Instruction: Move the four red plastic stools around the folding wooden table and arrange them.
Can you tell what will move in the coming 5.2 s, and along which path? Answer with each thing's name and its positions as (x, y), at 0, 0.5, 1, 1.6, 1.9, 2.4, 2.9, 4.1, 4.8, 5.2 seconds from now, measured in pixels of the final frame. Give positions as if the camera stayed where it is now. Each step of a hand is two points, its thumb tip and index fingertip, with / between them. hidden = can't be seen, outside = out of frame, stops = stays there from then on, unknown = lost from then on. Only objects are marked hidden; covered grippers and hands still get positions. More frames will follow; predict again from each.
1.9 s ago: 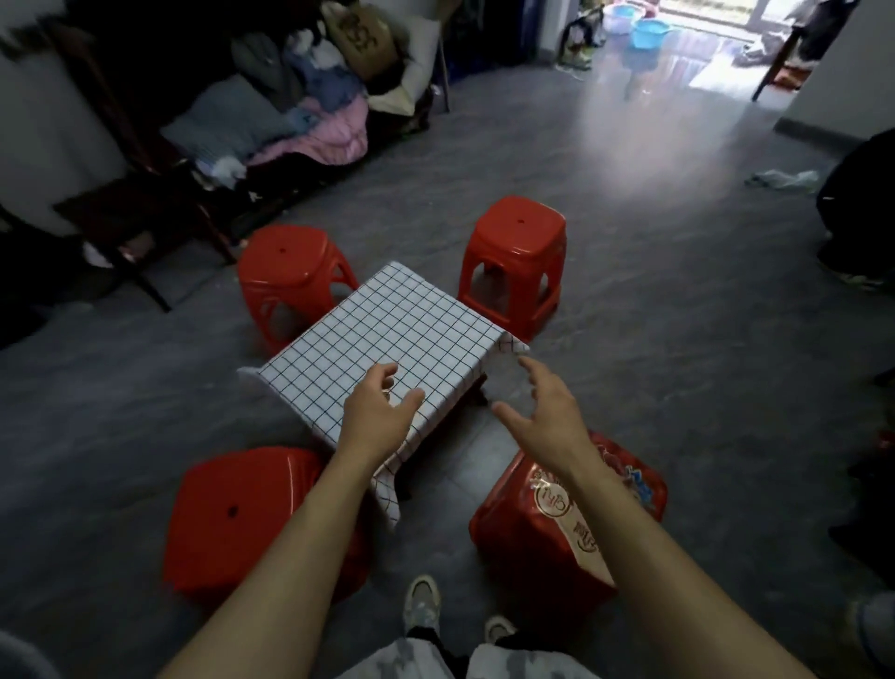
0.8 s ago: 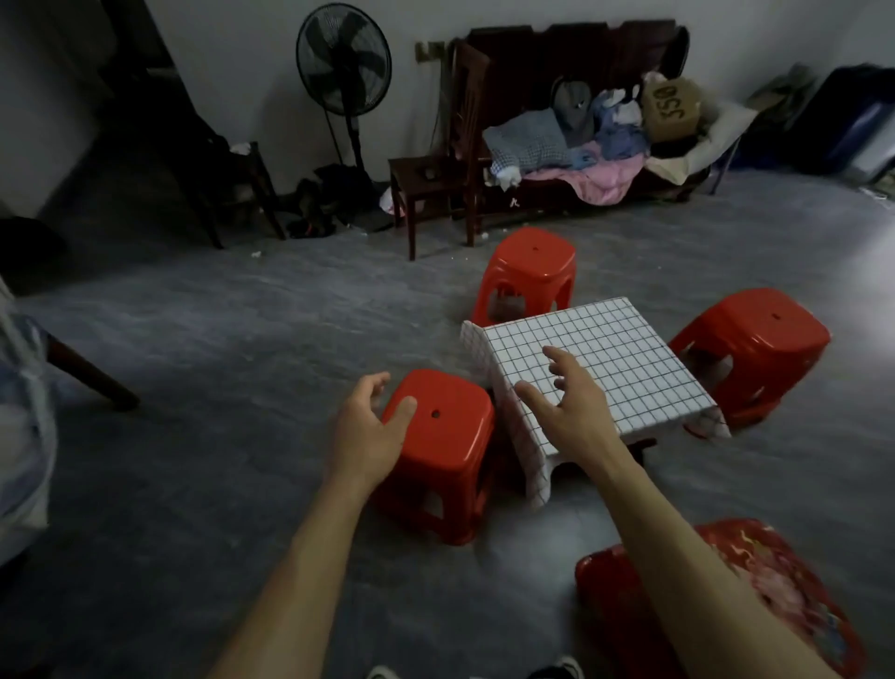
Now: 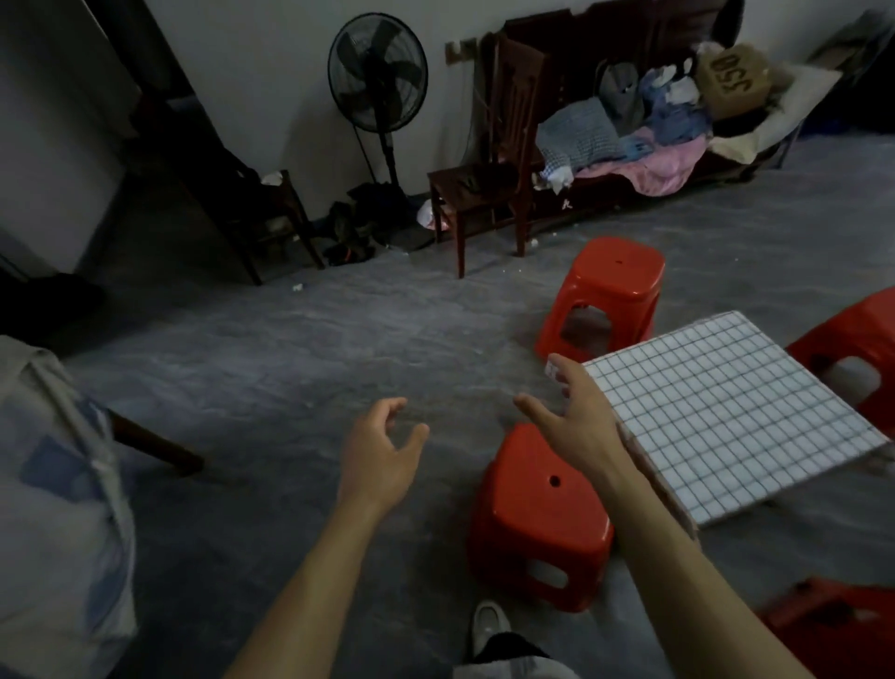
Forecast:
red plastic stool: (545, 510) (545, 510) (545, 510) (545, 510) (545, 510) (545, 510) (545, 510) (543, 501) (539, 500) (503, 523)
left hand: (422, 423)/(405, 401) (400, 319)/(394, 304) (410, 247)/(413, 236) (525, 218)/(533, 208) (584, 269)/(600, 267) (604, 336)/(616, 338) (571, 434)/(589, 440) (558, 454)/(599, 484) (556, 450)/(600, 463) (519, 461)/(563, 483)
right hand: (515, 399)/(550, 357) (461, 313)/(501, 288) (463, 265)/(502, 250) (562, 244)/(606, 251) (587, 304)/(627, 323) (545, 386)/(564, 422) (536, 480)/(552, 515) (523, 468)/(521, 519) (526, 467)/(530, 520) (497, 485)/(491, 541)

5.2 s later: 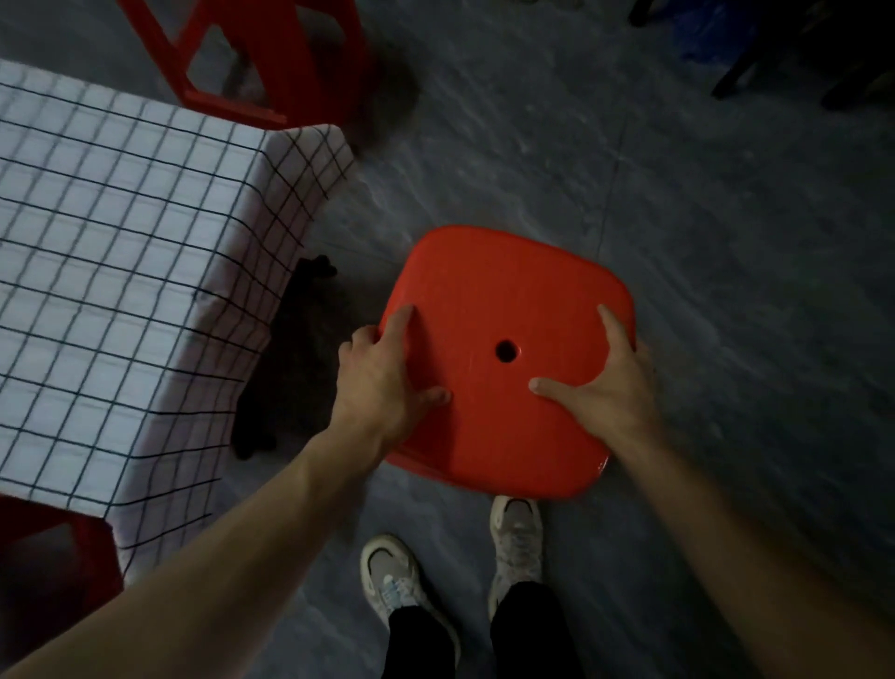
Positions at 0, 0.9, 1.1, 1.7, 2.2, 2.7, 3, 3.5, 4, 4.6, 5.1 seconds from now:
red plastic stool: (506, 358) (503, 385) (495, 383) (494, 356) (465, 378) (459, 382) (470, 388) (466, 371) (481, 378) (460, 392) (460, 392)
left hand: (450, 397)/(406, 301) (461, 387)/(413, 298) (459, 395)/(411, 342) (453, 397)/(410, 375) (558, 400)/(453, 426) (585, 424)/(479, 471) (607, 431)/(504, 483) (593, 416)/(489, 459) (619, 436)/(514, 475) (706, 464)/(563, 564) unknown
right hand: (527, 382)/(604, 299) (491, 348)/(484, 227) (510, 357)/(491, 227) (512, 355)/(485, 231) (563, 323)/(495, 246) (580, 342)/(505, 262) (597, 348)/(521, 271) (612, 350)/(536, 265) (645, 368)/(569, 280) (740, 261)/(624, 131) unknown

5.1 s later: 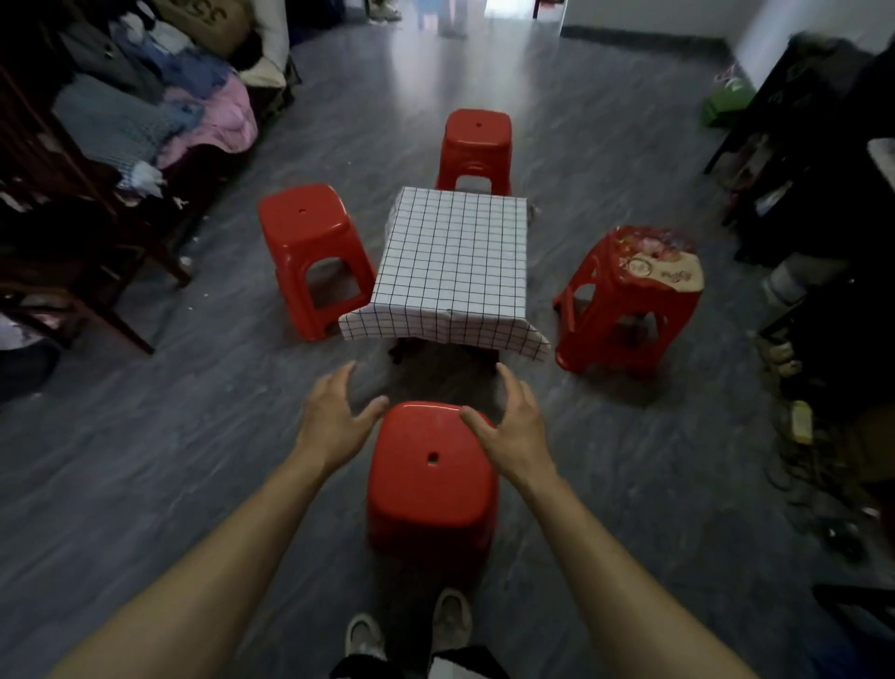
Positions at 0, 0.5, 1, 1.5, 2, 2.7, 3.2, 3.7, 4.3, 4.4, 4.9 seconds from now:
left hand: (384, 400)/(351, 364) (382, 328)/(347, 290) (295, 340)/(262, 299) (10, 335)/outside outside (46, 146)/(42, 134) (128, 99)/(134, 92) (210, 128)/(209, 123) (279, 212)/(272, 205) (281, 216)/(270, 204) (284, 222)/(273, 200)
right hand: (461, 410)/(500, 367) (485, 339)/(535, 289) (380, 341)/(430, 291) (100, 317)/(157, 259) (8, 255)/(52, 206) (98, 134)/(140, 114) (155, 98)/(193, 81) (242, 138)/(272, 129) (306, 210)/(322, 197) (308, 214)/(325, 200) (301, 220)/(328, 204)

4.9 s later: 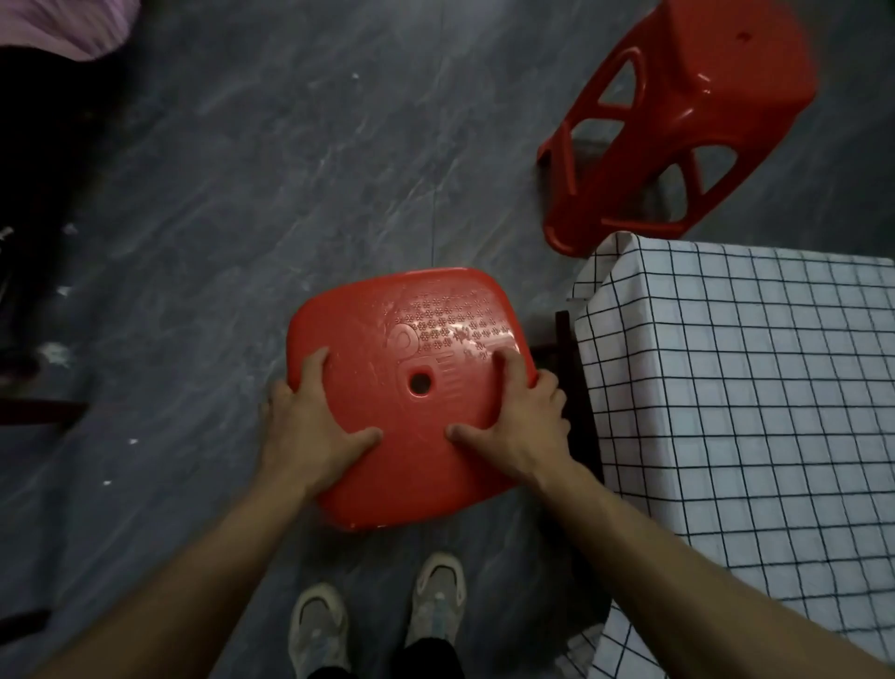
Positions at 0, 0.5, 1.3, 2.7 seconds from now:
red plastic stool: (417, 392) (418, 409) (339, 414) (317, 428)
left hand: (386, 435)/(322, 344) (384, 445)/(337, 346) (270, 464)/(222, 359) (207, 502)/(136, 398)
right hand: (442, 428)/(501, 347) (446, 464)/(511, 359) (338, 481)/(411, 375) (303, 509)/(361, 393)

